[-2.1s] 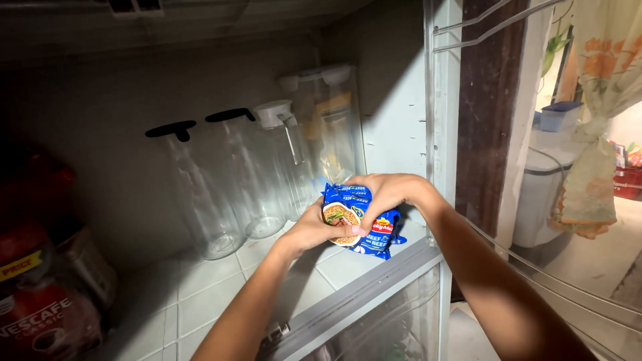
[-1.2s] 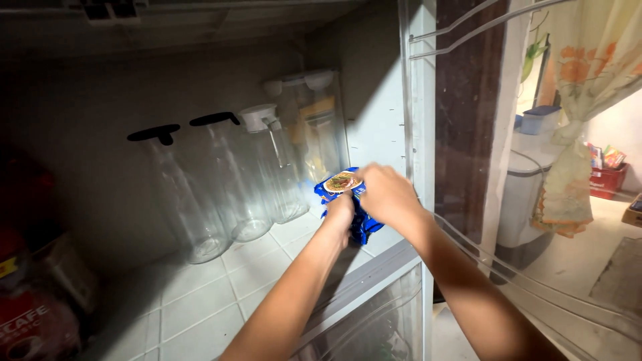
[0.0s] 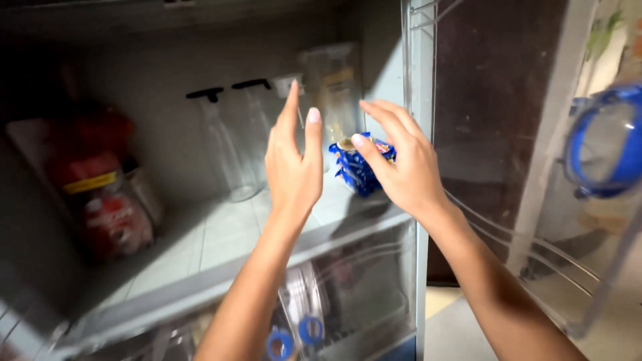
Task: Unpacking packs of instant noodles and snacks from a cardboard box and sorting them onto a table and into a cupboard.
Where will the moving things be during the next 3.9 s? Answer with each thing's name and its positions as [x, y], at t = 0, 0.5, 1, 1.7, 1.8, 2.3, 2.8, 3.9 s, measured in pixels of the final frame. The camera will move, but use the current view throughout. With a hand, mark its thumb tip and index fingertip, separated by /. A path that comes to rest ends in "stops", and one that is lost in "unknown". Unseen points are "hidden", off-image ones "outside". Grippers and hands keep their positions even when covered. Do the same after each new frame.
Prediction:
left hand: [314, 115]/[293, 85] [317, 142]/[278, 85] [437, 301]/[374, 147] unknown
right hand: [356, 137]/[364, 103] [397, 164]/[406, 108] [561, 285]/[631, 166] unknown

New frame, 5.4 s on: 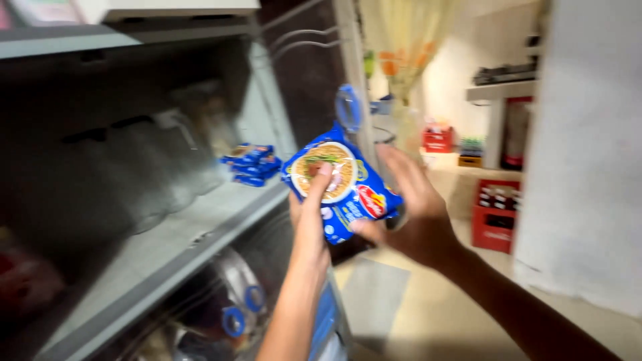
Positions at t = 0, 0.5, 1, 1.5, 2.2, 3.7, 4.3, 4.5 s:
stack of blue instant noodle packs: [339, 187] [257, 166] [238, 120] [239, 134] [234, 136] [234, 138] [236, 130] [241, 125]
left hand: [326, 169]/[323, 160] [236, 158]/[243, 156] [226, 107]/[234, 120] [221, 124]/[228, 149] [236, 141]/[218, 142] [237, 152]/[223, 160] [227, 141]/[211, 140] [218, 130]/[199, 121]
right hand: [359, 224]/[381, 150] [277, 209]/[257, 176] [255, 152]/[240, 117] [254, 149]/[229, 118] [246, 132]/[225, 120] [242, 132]/[233, 124] [236, 113]/[232, 105] [254, 106]/[249, 95]

